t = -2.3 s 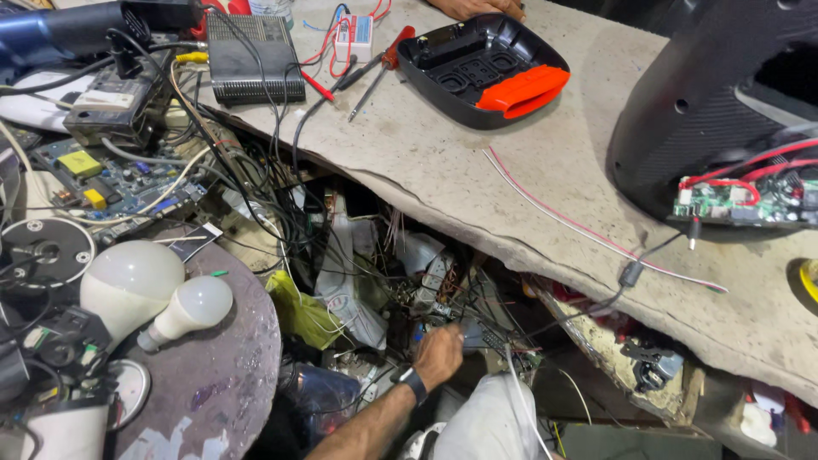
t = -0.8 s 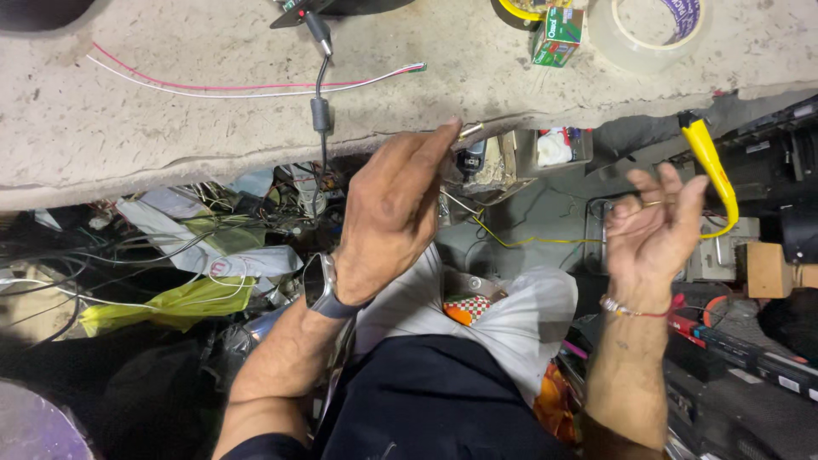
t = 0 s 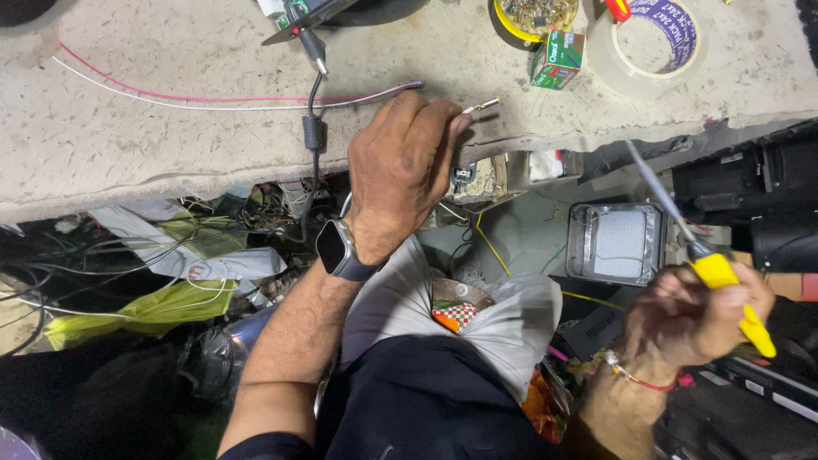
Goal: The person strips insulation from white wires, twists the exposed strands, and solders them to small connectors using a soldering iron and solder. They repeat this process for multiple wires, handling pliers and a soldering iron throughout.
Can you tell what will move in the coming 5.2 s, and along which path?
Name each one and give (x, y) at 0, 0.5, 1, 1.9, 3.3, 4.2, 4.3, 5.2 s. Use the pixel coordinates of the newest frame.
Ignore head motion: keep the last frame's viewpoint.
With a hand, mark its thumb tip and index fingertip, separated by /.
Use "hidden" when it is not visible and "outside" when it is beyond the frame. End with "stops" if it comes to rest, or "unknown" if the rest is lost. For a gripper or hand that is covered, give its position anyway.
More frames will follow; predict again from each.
yellow soldering iron: (712, 271) (620, 229) (609, 210) (603, 206) (602, 212) (647, 236) (707, 252) (682, 165)
white sheathed cable: (348, 202) (347, 203) (348, 201) (350, 200) (358, 201) (461, 115) (464, 110) (457, 124)
left hand: (465, 121)/(455, 113) (464, 129)/(457, 111) (461, 131)/(456, 115) (460, 128)/(456, 114) (468, 121)/(454, 109) (463, 113)/(452, 108) (459, 114)/(448, 107) (447, 126)/(442, 125)
right hand: (744, 291)/(730, 273) (630, 241)/(645, 230) (636, 217)/(646, 218) (631, 213)/(639, 219) (632, 220)/(639, 221) (690, 248)/(691, 250) (756, 272)/(745, 276) (597, 162)/(607, 166)

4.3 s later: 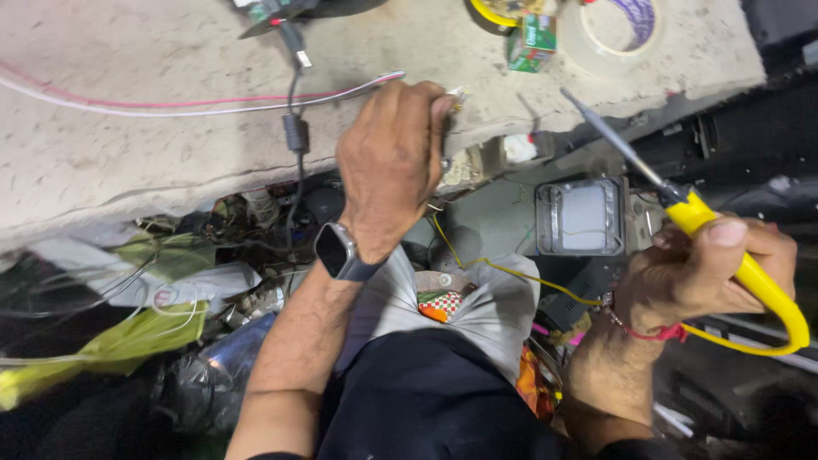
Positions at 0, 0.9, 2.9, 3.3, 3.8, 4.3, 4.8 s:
yellow soldering iron: (693, 215) (649, 138) stops
red and yellow handled pliers: outside outside hidden hidden (444, 285) (432, 286) (419, 290)
white sheathed cable: (450, 97) (447, 112) (393, 250) (385, 243) (412, 257) (378, 283) (348, 245)
left hand: (445, 102)/(434, 96) (438, 114)/(431, 114) (389, 256)/(397, 250) (380, 249)/(390, 251) (405, 262)/(410, 259) (395, 276)/(398, 267) (357, 253)/(371, 235)
right hand: (737, 228)/(724, 234) (571, 141)/(581, 144) (494, 200)/(497, 146) (555, 230)/(551, 151) (443, 320)/(432, 260) (435, 318)/(421, 268) (430, 333)/(390, 268)

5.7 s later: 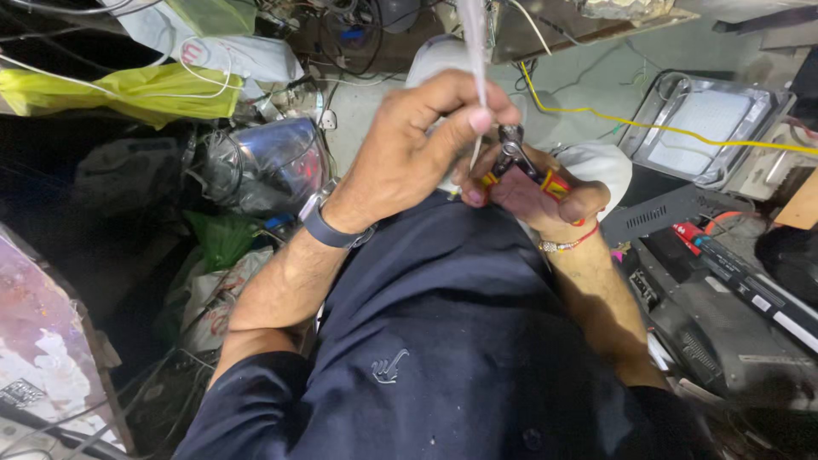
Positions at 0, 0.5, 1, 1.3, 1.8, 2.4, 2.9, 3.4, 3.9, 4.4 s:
red and yellow handled pliers: (518, 164) hidden hidden hidden hidden outside hidden hidden hidden hidden
white sheathed cable: (479, 77) (282, 64) (199, 94) (326, 83) (284, 270) (469, 255) (508, 167) (536, 164) (357, 163) (374, 153)
thin red and white wire pair: hidden hidden hidden hidden hidden hidden hidden hidden (511, 220) (495, 196)
left hand: (480, 115)/(499, 107) (401, 87)/(391, 68) (314, 92)/(306, 70) (387, 119)/(388, 99) (456, 213)/(495, 166) (472, 267)/(456, 257) (494, 183)/(480, 182) (527, 162)/(510, 164) (483, 230)/(474, 222) (383, 153)/(376, 147)

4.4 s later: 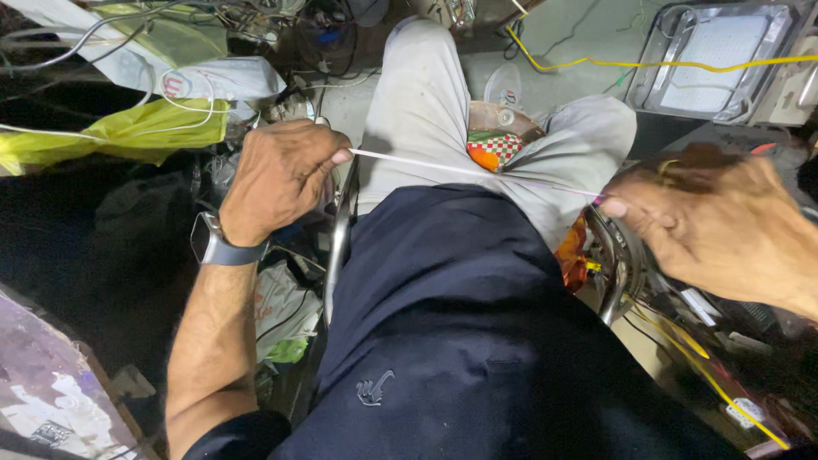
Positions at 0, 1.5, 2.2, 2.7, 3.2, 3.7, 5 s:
white sheathed cable: (343, 151) (207, 247) hidden hidden hidden hidden hidden
thin red and white wire pair: (476, 172) (641, 162) (459, 126) (524, 135) (549, 108) outside outside
left hand: (351, 149)/(344, 144) (224, 131)/(222, 127) (111, 211)/(109, 215) (501, 152)/(528, 119) (538, 128)/(541, 109) outside outside
right hand: (617, 212)/(608, 196) (722, 184)/(716, 190) (587, 181)/(584, 184) (545, 153)/(536, 130) (597, 78)/(575, 87) outside outside

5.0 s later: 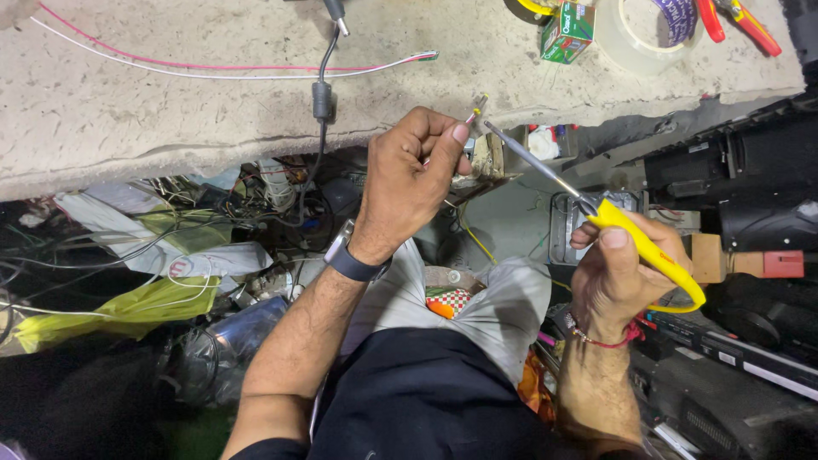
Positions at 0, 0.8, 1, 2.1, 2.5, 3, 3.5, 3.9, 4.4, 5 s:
yellow soldering iron: (612, 218) (627, 231) (621, 222) (615, 212) (624, 216) (635, 214) (636, 205) (644, 196) stops
thin red and white wire pair: (435, 153) (347, 168) (350, 158) (365, 147) (353, 156) (365, 149) stops
left hand: (461, 130)/(459, 140) (466, 151)/(469, 122) (467, 150)/(470, 122) (476, 138)/(479, 111) (474, 132)/(481, 107) (479, 145)/(486, 116) (482, 143)/(486, 119) (482, 136)/(487, 114) (486, 135)/(489, 111) (483, 125)/(489, 101)
right hand: (624, 231)/(626, 217) (652, 249)/(648, 232) (640, 238)/(637, 226) (632, 218)/(639, 212) (642, 222)/(643, 215) (651, 223)/(656, 218) (662, 212)/(658, 215) (680, 204)/(670, 209) (671, 210)/(665, 211) (670, 205)/(662, 203)

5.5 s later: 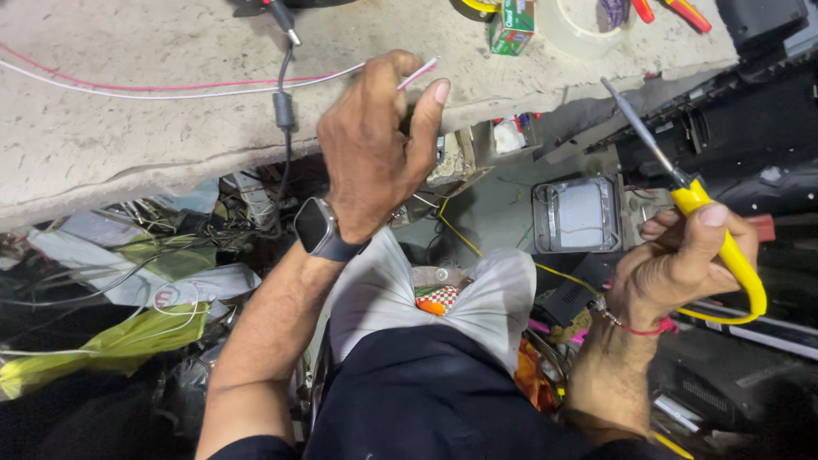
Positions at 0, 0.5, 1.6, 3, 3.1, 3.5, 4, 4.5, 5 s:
yellow soldering iron: (693, 199) (709, 217) (684, 177) (613, 131) stops
red and yellow handled pliers: (665, 8) hidden hidden hidden hidden (446, 219) (441, 213) (421, 253) (421, 261)
thin red and white wire pair: (412, 77) (371, 76) (372, 130) (390, 207) (386, 208) (412, 220) (406, 234) (375, 248) (375, 252)
left hand: (437, 89)/(417, 71) (390, 106)/(382, 50) (383, 131)/(374, 124) (386, 216)/(382, 215) (381, 215)/(381, 214) (401, 226)/(401, 223) (413, 234)/(407, 226) (396, 233)/(399, 234) (397, 239)/(399, 238)
right hand: (723, 212)/(708, 214) (741, 225)/(719, 228) (708, 180)/(696, 180) unknown

